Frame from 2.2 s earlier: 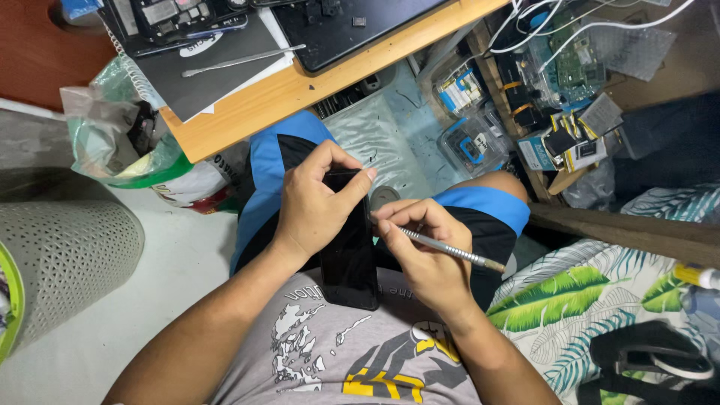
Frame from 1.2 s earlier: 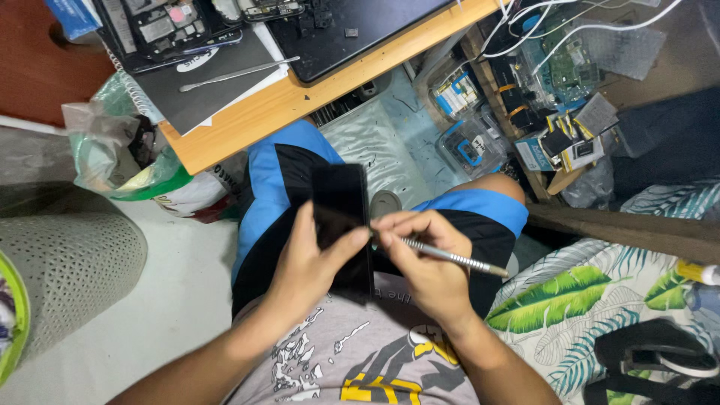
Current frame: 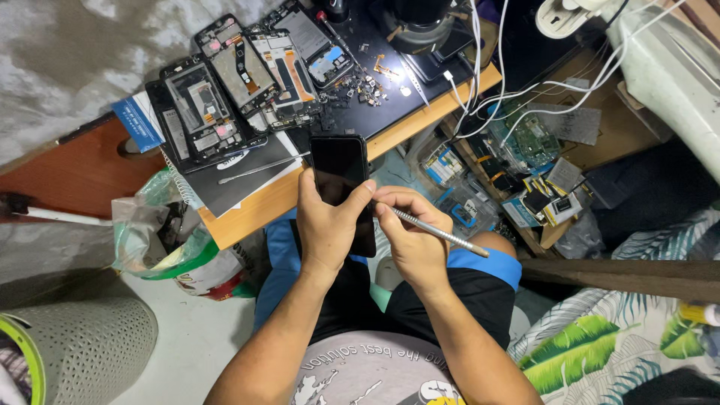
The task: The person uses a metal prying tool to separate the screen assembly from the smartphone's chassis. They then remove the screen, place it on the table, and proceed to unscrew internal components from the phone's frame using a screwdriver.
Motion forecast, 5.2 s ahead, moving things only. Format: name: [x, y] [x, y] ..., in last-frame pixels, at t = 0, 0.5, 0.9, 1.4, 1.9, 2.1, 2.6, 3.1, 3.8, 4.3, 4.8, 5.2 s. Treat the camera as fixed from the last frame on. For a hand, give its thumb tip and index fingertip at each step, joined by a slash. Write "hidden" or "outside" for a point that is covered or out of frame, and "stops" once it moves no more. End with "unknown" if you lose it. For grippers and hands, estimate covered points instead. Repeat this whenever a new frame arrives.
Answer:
black smartphone: [341, 191] [345, 187] [348, 186] [348, 182] [346, 176] [340, 170] [339, 168] [337, 164] [332, 160] [329, 161] [331, 159] [338, 159]
metal prying tool: [432, 230] [436, 226] [438, 231] [436, 234] [436, 234] [432, 234] [435, 232] [432, 233] [436, 248] [434, 245] [437, 236] [442, 233]
left hand: [371, 184]/[341, 177] [376, 178]/[342, 170] [382, 179]/[342, 170] [381, 175]/[338, 166] [376, 168]/[340, 161] [370, 162]/[334, 154] [363, 159]/[338, 161] [357, 154]/[337, 159] [333, 143]/[323, 148] [325, 144]/[316, 145] [319, 135]/[318, 143] [325, 133]/[340, 138]
right hand: [380, 207]/[378, 201] [384, 205]/[381, 201] [386, 210]/[382, 207] [385, 215]/[380, 210] [384, 219]/[380, 213] [381, 220]/[378, 216] [382, 220]/[379, 217] [381, 220]/[377, 216] [383, 225]/[383, 217] [383, 221]/[383, 214] [387, 215]/[386, 205] [393, 213]/[392, 204]

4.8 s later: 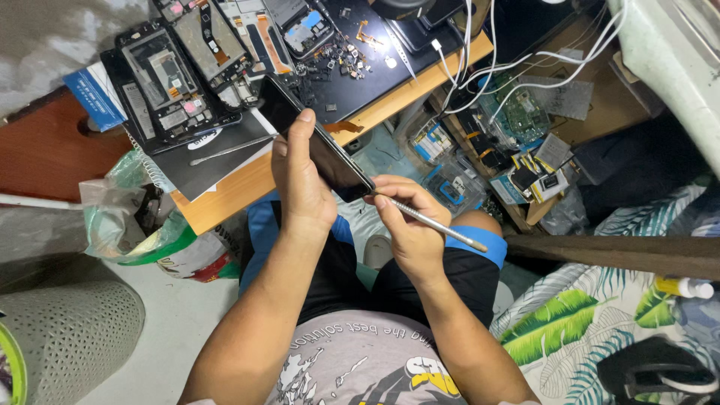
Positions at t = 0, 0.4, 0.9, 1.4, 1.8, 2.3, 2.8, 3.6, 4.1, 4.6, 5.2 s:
black smartphone: [318, 142] [325, 141] [330, 139] [357, 152] [348, 184] [316, 199] [325, 199] [338, 204] [338, 206] [335, 201] [334, 200]
metal prying tool: [431, 223] [436, 219] [427, 229] [502, 206] [492, 205] [455, 197] [456, 184] [465, 240] [466, 239] [461, 232] [461, 256]
left hand: [303, 116]/[305, 125] [309, 113]/[326, 118] [308, 106]/[324, 109] [347, 172]/[341, 154] [344, 241]/[352, 191] [361, 234]/[366, 166] [364, 235]/[365, 163] [368, 238]/[359, 169] [366, 239]/[354, 170] [365, 234]/[356, 168] [362, 234]/[352, 168]
right hand: [378, 201]/[378, 191] [384, 199]/[383, 189] [382, 190]/[391, 181] [430, 179]/[442, 175] [422, 193]/[433, 186] [403, 185]/[395, 176] [406, 172]/[400, 172] [410, 213]/[408, 205] [410, 210]/[406, 200] [405, 210]/[403, 203] [409, 225]/[408, 217]

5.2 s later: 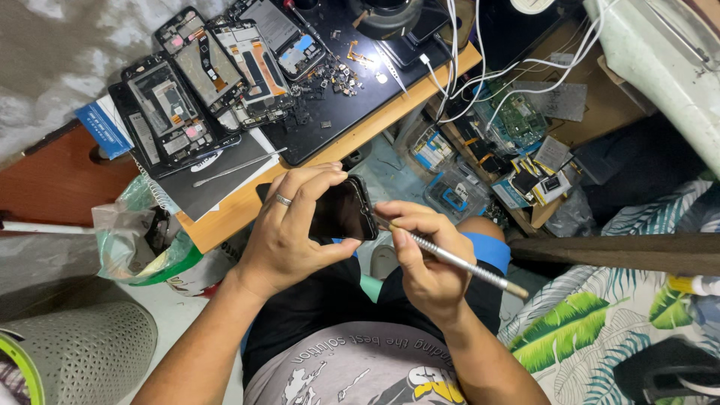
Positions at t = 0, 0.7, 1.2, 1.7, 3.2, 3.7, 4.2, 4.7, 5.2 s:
black smartphone: [323, 208] [326, 211] [324, 208] [322, 199] [360, 269] [344, 287] stops
metal prying tool: [450, 258] [439, 293] [453, 241] [449, 234] [430, 186] [416, 208] [415, 214] [416, 231] [415, 237]
left hand: [353, 240]/[339, 176] [353, 243]/[336, 181] [351, 238]/[334, 177] [353, 229]/[337, 164] [372, 236]/[352, 192] [368, 267]/[347, 224] [344, 246]/[341, 226] [342, 241]/[335, 229] [345, 241]/[333, 229]
right hand: [398, 229]/[396, 221] [383, 243]/[392, 232] [393, 226]/[390, 220] [391, 218]/[386, 211] [384, 204]/[376, 201] [374, 225]/[367, 222] [373, 229]/[370, 230] [371, 244]/[366, 244] [372, 248]/[366, 246]

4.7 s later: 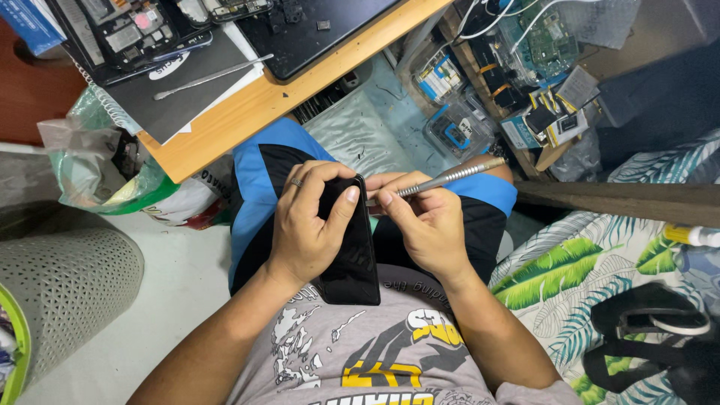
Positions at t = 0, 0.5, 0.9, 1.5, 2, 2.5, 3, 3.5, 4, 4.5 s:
black smartphone: [348, 241] [349, 242] [346, 238] [338, 190] [337, 176] [335, 166] [331, 159] [329, 153] [328, 151] [324, 147]
metal prying tool: [436, 181] [434, 188] [438, 194] [440, 203] [440, 203] [440, 207] [439, 208] stops
left hand: [353, 188]/[346, 174] [356, 189]/[343, 174] [366, 186]/[338, 170] [360, 127]/[334, 115] [357, 110]/[332, 98] [353, 98]/[325, 84] [348, 90]/[320, 79] [345, 80]/[317, 71] [342, 78]/[316, 69] [335, 73]/[309, 64]
right hand: [385, 193]/[379, 193] [386, 198]/[378, 196] [381, 203]/[375, 200] [385, 196]/[378, 190] [385, 198]/[379, 192] [386, 202]/[378, 198] [384, 204]/[378, 199] stops

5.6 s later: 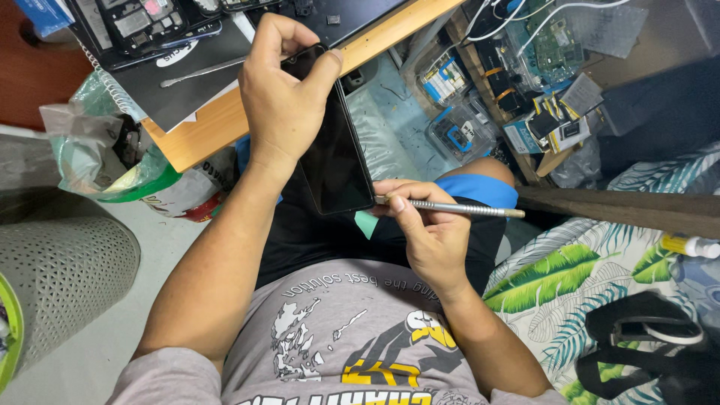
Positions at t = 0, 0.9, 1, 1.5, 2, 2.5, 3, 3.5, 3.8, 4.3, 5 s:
metal prying tool: [450, 207] [453, 204] [453, 203] [449, 241] [438, 259] [437, 261] [431, 256] [449, 237] [436, 260] stops
left hand: [335, 51]/[308, 44] [332, 49]/[311, 46] [332, 49]/[312, 46] [331, 50]/[319, 46] [323, 53]/[317, 48] [308, 39]/[299, 40] [304, 41]/[294, 46] [309, 49]/[302, 54] [307, 50]/[299, 55] stops
right hand: [397, 200]/[391, 196] [402, 198]/[393, 196] [404, 197]/[393, 196] [386, 221]/[384, 211] [372, 232]/[379, 218] [381, 217]/[388, 205] [385, 209]/[395, 197] [395, 206]/[392, 194] [387, 215]/[395, 205] [388, 213]/[393, 205] [390, 207]/[397, 202]

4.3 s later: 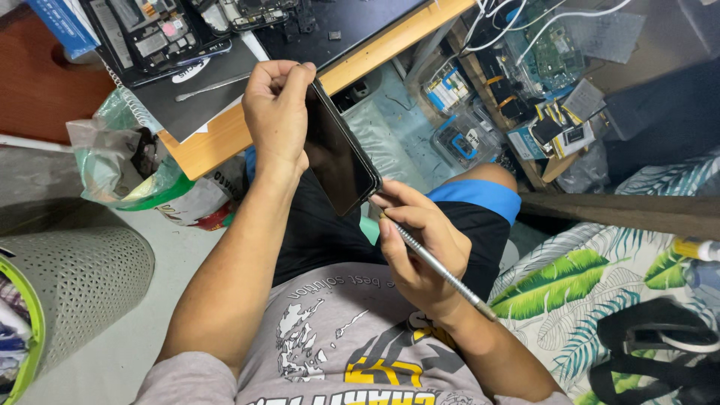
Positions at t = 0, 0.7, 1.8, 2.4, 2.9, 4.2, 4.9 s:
black smartphone: [334, 145] [337, 144] [331, 144] [331, 138] [330, 136] [349, 144] [378, 169]
metal prying tool: [434, 263] [433, 259] [443, 248] [432, 255] [431, 257] [411, 274] [412, 275]
left hand: [307, 65]/[300, 72] [305, 66]/[296, 73] [295, 67]/[294, 71] [294, 63]/[298, 66] [292, 62]/[298, 71] [312, 77]/[315, 88] [355, 129]/[364, 138]
right hand: [385, 218]/[390, 210] [387, 212]/[394, 207] [395, 212]/[397, 202] [383, 214]/[388, 206] [379, 216]/[385, 208] [372, 213]/[389, 200] [375, 205]/[394, 196]

